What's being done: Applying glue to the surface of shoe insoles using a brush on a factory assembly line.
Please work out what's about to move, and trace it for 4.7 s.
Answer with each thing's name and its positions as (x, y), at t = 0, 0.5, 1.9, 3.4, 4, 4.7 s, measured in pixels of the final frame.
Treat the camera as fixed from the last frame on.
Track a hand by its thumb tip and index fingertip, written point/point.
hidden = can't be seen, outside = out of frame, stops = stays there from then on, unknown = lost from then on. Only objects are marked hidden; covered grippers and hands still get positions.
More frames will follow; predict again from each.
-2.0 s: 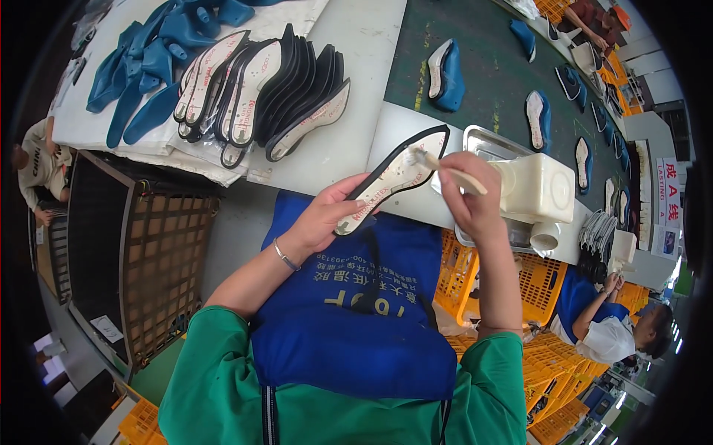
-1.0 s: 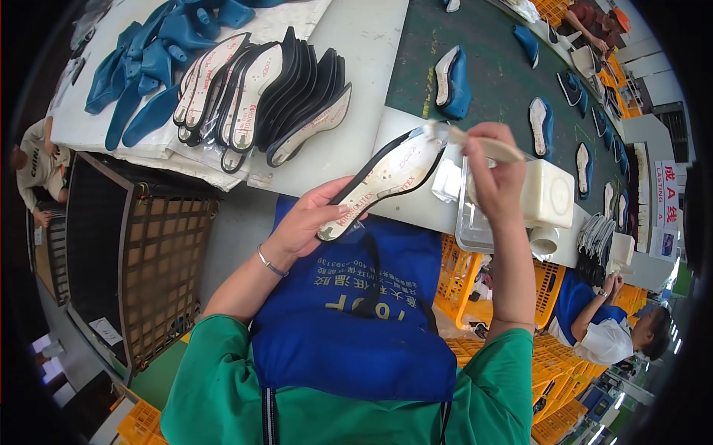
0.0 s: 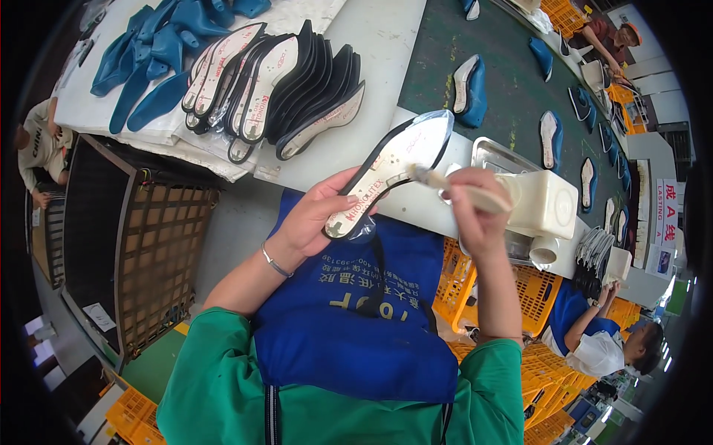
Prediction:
wooden-handled glue brush: (457, 188) (452, 188) (449, 160) (493, 123) (337, 164) (345, 143)
white insole with black edge: (392, 169) (388, 167) (387, 173) (357, 170) (295, 109) (318, 93)
left hand: (357, 201)/(373, 171) (361, 199)/(375, 167) (366, 205)/(376, 169) (332, 204)/(347, 171) (278, 154)/(286, 117) (58, 197)/(52, 157)
right hand: (453, 188)/(453, 183) (448, 190)/(450, 184) (431, 164)/(439, 157) (510, 132)/(510, 125) (320, 161)/(315, 147) (326, 137)/(330, 134)

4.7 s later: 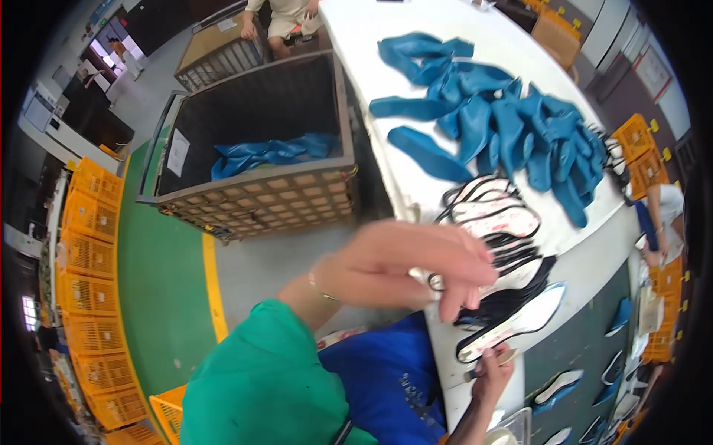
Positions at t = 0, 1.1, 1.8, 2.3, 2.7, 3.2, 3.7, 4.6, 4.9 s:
wooden-handled glue brush: (491, 365) (488, 398) (492, 412) (492, 405) (491, 412) (488, 417) (489, 420) (487, 415) (481, 402)
white insole with black edge: (515, 324) (513, 364) (517, 380) (517, 372) (517, 376) (516, 383) (518, 388) (516, 381) (512, 374)
blue plastic shoe last: (429, 155) (429, 155) (429, 155) (432, 166) (439, 164) (482, 164) (433, 146) (431, 167) (431, 167)
blue plastic shoe last: (410, 109) (410, 109) (410, 109) (410, 109) (410, 109) (410, 109) (410, 109) (408, 106) (393, 102)
left hand: (436, 291)/(489, 277) (499, 326)/(509, 327) (467, 139)/(471, 129) (402, 163)/(423, 143) (409, 165)/(425, 142) (440, 160)/(464, 145) (403, 154)/(395, 141) (382, 115)/(379, 91) (368, 107)/(363, 92)
right hand: (488, 350)/(492, 351) (488, 386)/(493, 382) (491, 399)/(494, 396) (493, 392)/(495, 392) (490, 399)/(493, 397) (489, 404)/(492, 401) (490, 407)/(494, 404) (489, 403)/(491, 402) (481, 393)/(483, 388)

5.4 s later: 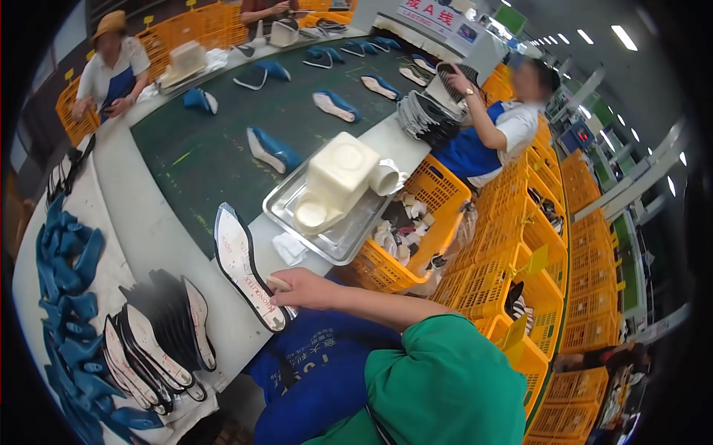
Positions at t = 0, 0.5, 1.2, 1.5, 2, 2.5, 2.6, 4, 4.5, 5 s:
wooden-handled glue brush: (282, 291) (298, 283) (324, 270) (336, 275) (337, 260) (314, 260) (313, 258) (197, 209) (204, 195) (321, 195)
white insole with black edge: (245, 267) (369, 156) (283, 239) (296, 246) (298, 236) (276, 240) (277, 239) (189, 207) (196, 203) (196, 203)
blue plastic shoe last: (116, 439) (111, 442) (110, 326) (191, 235) (187, 211) (188, 210) (203, 203) stops
left hand: (129, 431)/(130, 442) outside (121, 342)/(133, 316) (187, 235)/(206, 230) (199, 217)/(198, 219) (224, 233)/(211, 210) (218, 241)/(206, 214) (233, 348)/(220, 330) (135, 413)/(128, 410) (139, 373)/(133, 381)
right hand: (272, 302)/(266, 296) (372, 198)/(363, 192) (311, 271)/(309, 265) (322, 282)/(319, 278) (324, 270)/(321, 264) (303, 272)/(302, 268) (302, 271)/(301, 267) (202, 210)/(201, 206) (197, 207)/(206, 207) (319, 195)/(318, 191)

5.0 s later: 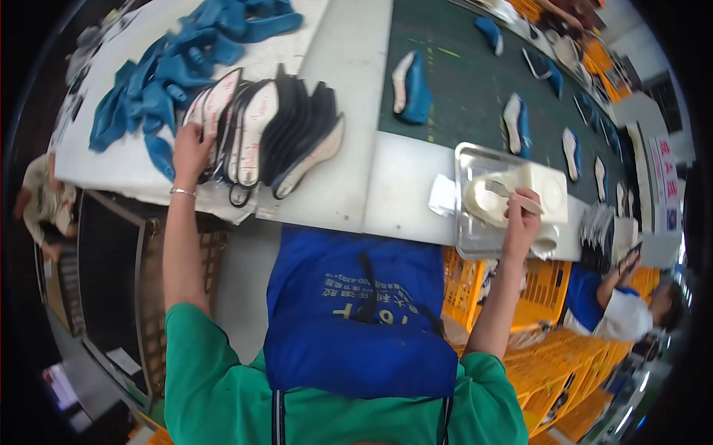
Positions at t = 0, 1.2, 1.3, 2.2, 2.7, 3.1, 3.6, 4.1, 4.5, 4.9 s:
wooden-handled glue brush: (514, 197) (502, 228) (480, 227) (483, 196) (494, 196) (514, 171) (444, 229) (440, 222) (435, 220) (426, 223)
white insole with black edge: (216, 107) (420, 222) (421, 223) (400, 213) (398, 208) (402, 211) (401, 200) stops
left hand: (214, 133)/(201, 133) (401, 234)/(410, 221) (401, 237)/(411, 225) (377, 230)/(391, 221) (371, 226)/(385, 217) (373, 229)/(387, 220) (383, 215)/(396, 206) (386, 214)/(397, 201) stops
right hand: (513, 196)/(515, 192) (505, 228)/(503, 222) (476, 225)/(477, 220) (477, 193)/(476, 190) (490, 192)/(487, 188) (502, 168)/(501, 165) (437, 222)/(439, 217) (431, 220)/(435, 214) (425, 216)/(432, 212) (414, 218)/(421, 213)

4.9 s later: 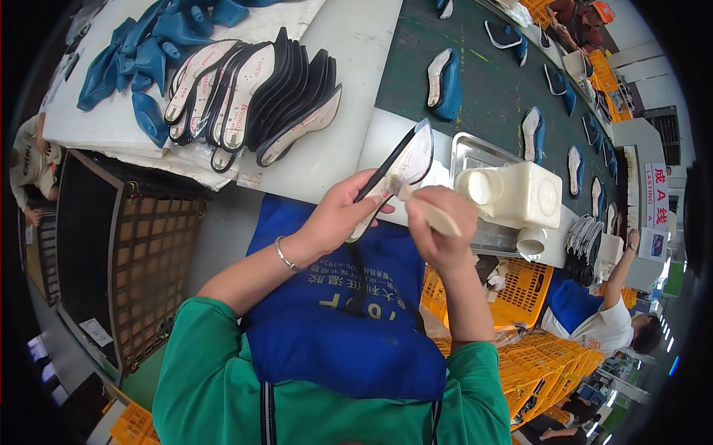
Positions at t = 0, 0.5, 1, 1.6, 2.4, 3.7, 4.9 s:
wooden-handled glue brush: (423, 207) (417, 215) (492, 139) (502, 154) (502, 153) (453, 195) (490, 190)
left hand: (383, 198)/(394, 178) (384, 197)/(395, 179) (379, 207)/(392, 186) (367, 200)/(379, 182) (353, 202)/(368, 187) (243, 110)/(217, 92) (257, 112)/(235, 98)
right hand: (411, 201)/(419, 196) (398, 205)/(415, 196) (490, 131)/(487, 135) (495, 148)/(490, 147) (497, 149)/(493, 150) (444, 196)/(443, 197) (492, 176)/(490, 183)

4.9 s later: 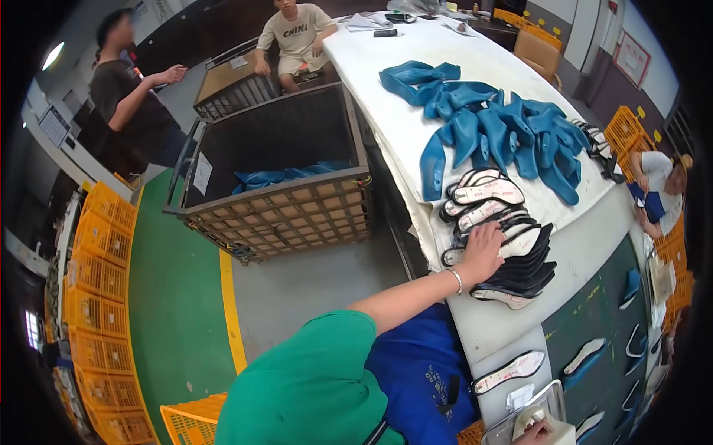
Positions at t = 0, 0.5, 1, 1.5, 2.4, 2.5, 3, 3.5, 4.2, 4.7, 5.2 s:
wooden-handled glue brush: (535, 426) (531, 433) (573, 417) (577, 348) (594, 345) (584, 352) (585, 342) (568, 348) (528, 361) (542, 351) (534, 349)
white insole with black edge: (507, 246) (519, 240) (538, 316) (537, 334) (542, 332) (542, 329) (542, 325) (540, 321) (535, 323) stops
left hand: (500, 258)/(502, 238) (512, 258)/(519, 242) (505, 321)/(519, 306) (498, 339)/(513, 330) (493, 337)/(509, 331) (493, 334)/(509, 328) (492, 330)/(508, 322) (504, 327)/(517, 316) (508, 331)/(523, 315) stops
right hand: (546, 419)/(538, 423) (545, 428)/(536, 432) (574, 416)/(576, 410) (570, 345)/(572, 341) (590, 342)/(590, 339) (581, 350)/(581, 346) (585, 341)/(584, 336) (562, 347)/(563, 343) (523, 356)/(531, 353) (537, 349)/(542, 343) (525, 342)/(533, 341)

